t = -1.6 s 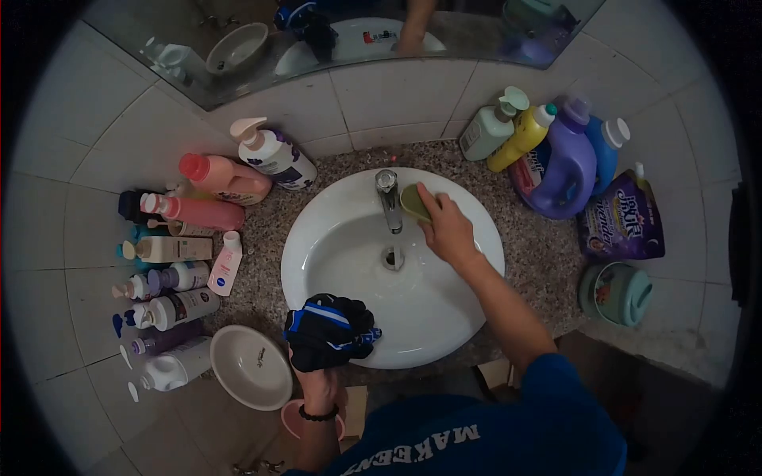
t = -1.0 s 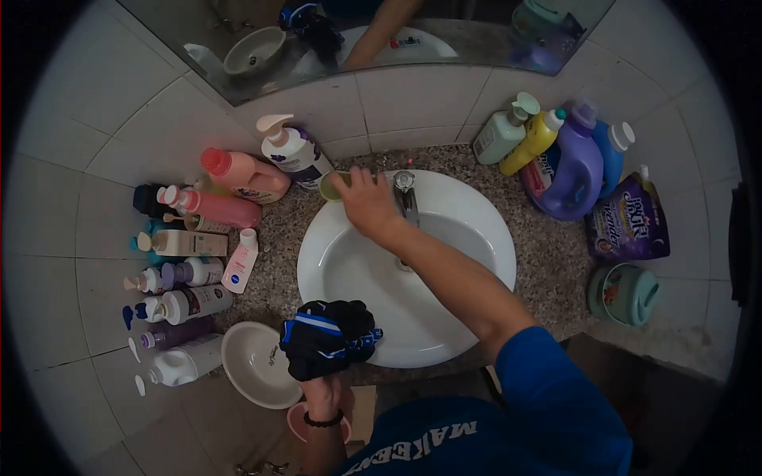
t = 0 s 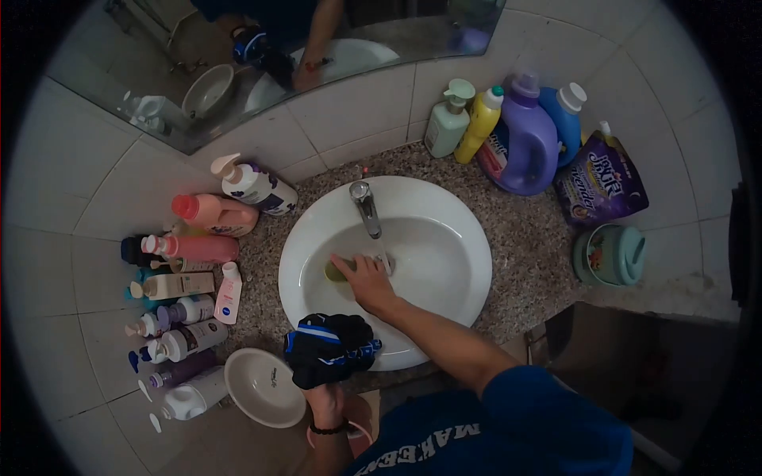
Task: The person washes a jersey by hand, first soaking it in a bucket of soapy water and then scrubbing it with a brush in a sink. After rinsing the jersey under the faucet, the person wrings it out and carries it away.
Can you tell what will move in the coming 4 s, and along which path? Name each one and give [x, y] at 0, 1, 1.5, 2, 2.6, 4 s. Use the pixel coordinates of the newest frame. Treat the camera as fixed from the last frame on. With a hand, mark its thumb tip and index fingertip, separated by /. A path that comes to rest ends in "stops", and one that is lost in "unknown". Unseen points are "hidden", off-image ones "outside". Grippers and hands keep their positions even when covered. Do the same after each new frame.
black jersey with blue trim: [330, 349] [359, 317] [362, 296] [385, 278] stops
green scrub brush: [342, 270] [428, 281] [526, 232] stops
left hand: [314, 364]/[306, 345] [347, 331]/[336, 317] [354, 307]/[348, 287] [385, 294]/[374, 280] [374, 286]/[361, 271] [368, 281]/[360, 272]
right hand: [356, 279]/[338, 253] [449, 288]/[432, 257] [482, 245]/[485, 221] [399, 254]/[391, 258] [365, 262]/[368, 256] [376, 265]/[378, 249]

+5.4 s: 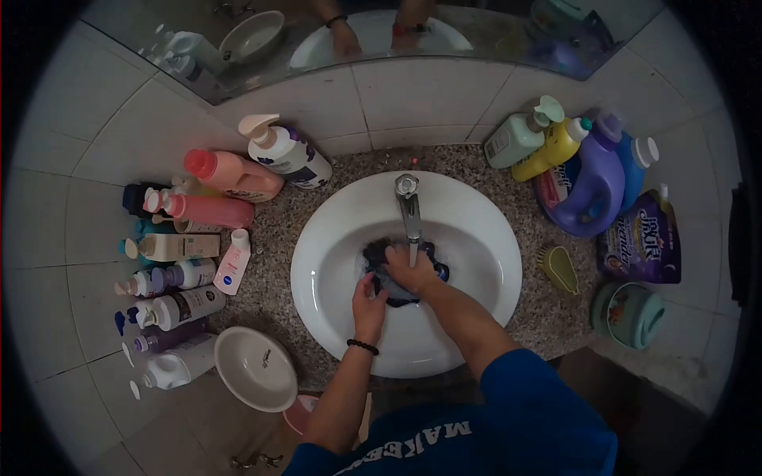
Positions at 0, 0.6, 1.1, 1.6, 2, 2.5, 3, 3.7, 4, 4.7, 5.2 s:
black jersey with blue trim: [398, 271] [395, 273] [411, 281] [408, 271] [403, 270] [389, 287] [401, 294] [409, 297] [408, 269] [400, 278] [401, 265]
left hand: [387, 289]/[372, 273] [394, 296]/[382, 271] [364, 292]/[364, 275] [411, 304]/[393, 271] [400, 299]/[399, 284] [338, 296]/[345, 282] [346, 328]/[345, 312] [350, 309]/[339, 290] [404, 292]/[394, 262] [388, 283]/[381, 259] [396, 278]/[390, 261]
right hand: [388, 269]/[389, 255] [389, 269]/[394, 250] [443, 276]/[448, 262] [398, 268]/[399, 257] [424, 287]/[425, 282] [434, 321]/[435, 298] [471, 293]/[470, 286] [468, 301]/[472, 282] [413, 280]/[416, 251] [415, 273]/[416, 261] [405, 259]/[408, 252]

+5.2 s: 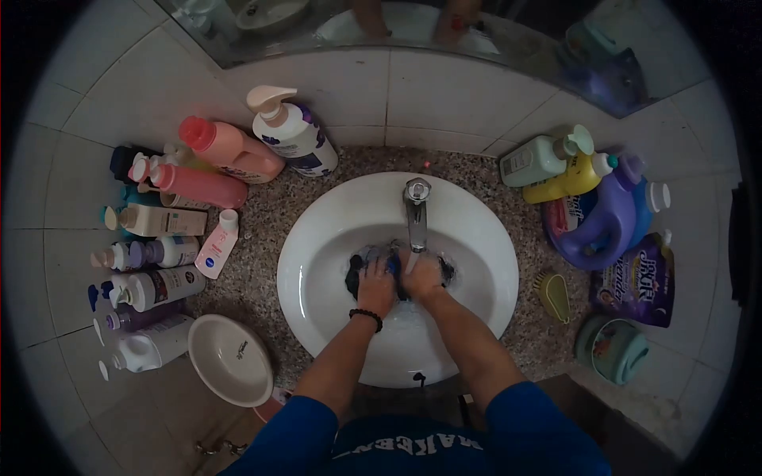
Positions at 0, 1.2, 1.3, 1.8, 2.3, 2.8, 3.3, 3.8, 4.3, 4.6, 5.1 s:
black jersey with blue trim: [394, 270] [391, 279] [391, 281] [373, 283] [373, 287] [363, 304] [410, 291] [388, 270] [392, 272] [391, 273] [395, 282]
left hand: [387, 283]/[384, 264] [407, 292]/[394, 258] [407, 291]/[397, 260] [372, 285]/[361, 260] [368, 289]/[358, 266] [356, 308]/[345, 284] [395, 288]/[382, 256] [390, 284]/[384, 264] [394, 291]/[383, 262] [395, 285]/[388, 261] [384, 280]/[376, 263]
right hand: [399, 264]/[404, 257] [425, 295]/[423, 273] [448, 289]/[440, 262] [411, 299]/[414, 275] [448, 306]/[458, 274] [404, 286]/[399, 272] [422, 287]/[427, 268] [399, 273]/[402, 257] [406, 276]/[412, 259] [398, 275]/[402, 262] [411, 271]/[411, 259]

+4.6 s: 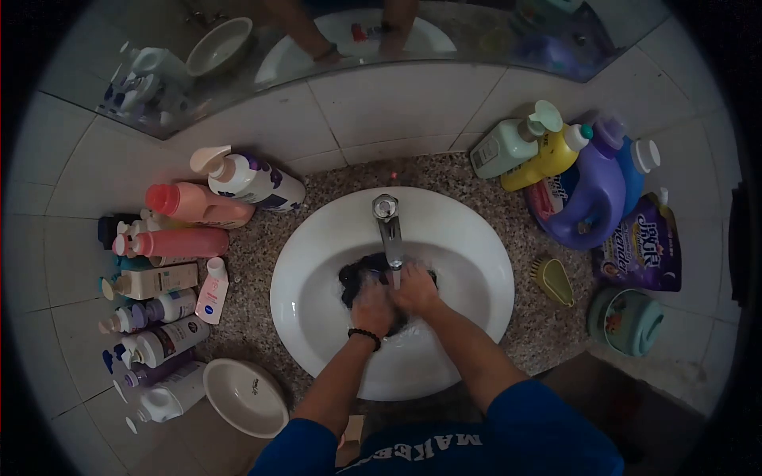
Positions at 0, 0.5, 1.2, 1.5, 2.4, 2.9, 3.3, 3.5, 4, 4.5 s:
black jersey with blue trim: [383, 288] [387, 297] [386, 293] [381, 289] [389, 300] stops
left hand: [390, 299]/[378, 277] [376, 298]/[366, 282] [375, 299]/[366, 284] [390, 312]/[371, 292] [360, 325]/[352, 304] [356, 362]/[364, 351] [335, 387]/[346, 374] [331, 387]/[342, 372] [339, 402]/[341, 381] [360, 398]/[359, 379]
right hand: [390, 289]/[393, 275] [401, 285]/[399, 272] [396, 277]/[400, 272] [398, 298]/[401, 279] [437, 305]/[439, 282] [428, 335]/[439, 316] outside/[465, 458] [446, 316]/[431, 306] [504, 365]/[528, 319] outside

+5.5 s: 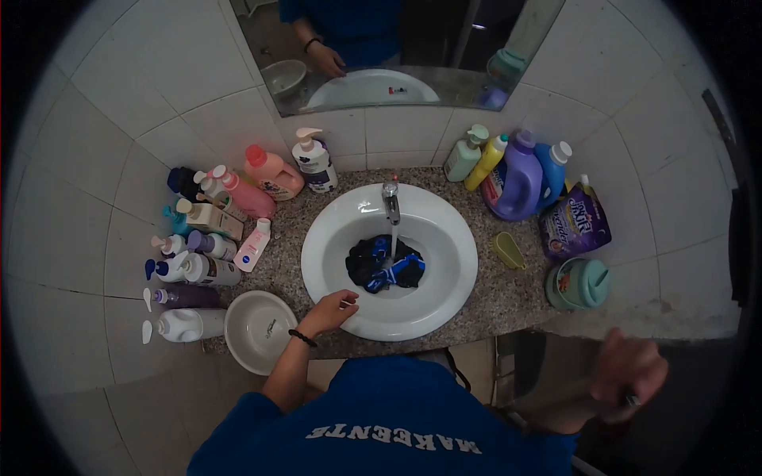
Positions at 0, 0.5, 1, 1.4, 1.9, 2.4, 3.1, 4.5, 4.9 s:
black jersey with blue trim: [385, 264] [385, 264] [385, 264] [385, 264] [381, 259] [392, 258] [389, 263] [387, 263] [391, 249]
left hand: [357, 307]/[356, 296] [360, 309]/[358, 298] [362, 311]/[359, 299] [368, 307]/[366, 299] [387, 279]/[380, 258] [368, 261]/[357, 240] [383, 264]/[380, 254] [381, 262]/[380, 252] [387, 266]/[382, 249]
right hand: [602, 375]/[604, 358] [649, 436]/[649, 432] [643, 438]/[643, 430] [638, 387]/[631, 369] [393, 266]/[394, 253] [414, 249]/[412, 247] [397, 258]/[397, 251] [392, 259]/[395, 256] [406, 253]/[409, 248]

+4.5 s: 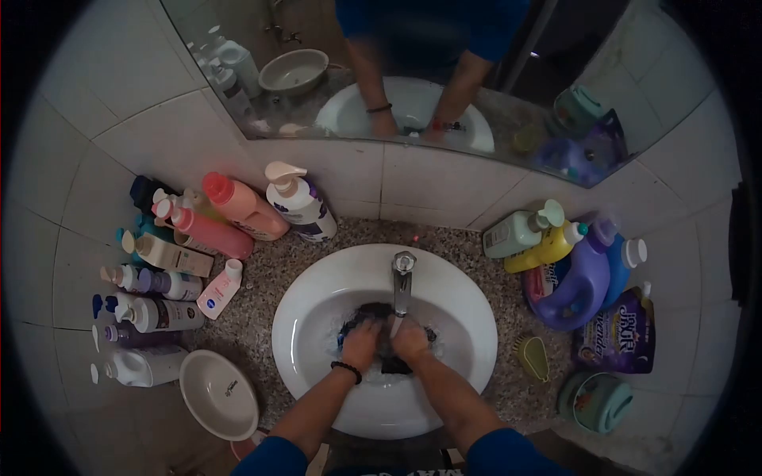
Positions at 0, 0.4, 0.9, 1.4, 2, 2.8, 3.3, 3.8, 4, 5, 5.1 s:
black jersey with blue trim: [383, 337] [388, 345] [397, 369] [376, 347] [382, 353] [387, 379] [360, 387] [365, 416] outside [382, 357] [382, 350]
left hand: [375, 340]/[377, 325] [379, 362]/[377, 340] [369, 363]/[375, 340] [378, 374]/[368, 342] [362, 364]/[367, 346] [319, 425]/[314, 413] [319, 468]/[296, 452] [248, 447]/[223, 432] outside [380, 355]/[378, 329] [380, 345]/[378, 325]
right hand: [391, 333]/[395, 328] [406, 363]/[412, 355] [435, 392]/[443, 382] [383, 349]/[381, 324] [400, 361]/[411, 349] [460, 343]/[471, 329] [368, 373]/[392, 346] [474, 391]/[463, 382] [574, 474]/[560, 464] [389, 345]/[400, 326] [391, 339]/[400, 322]

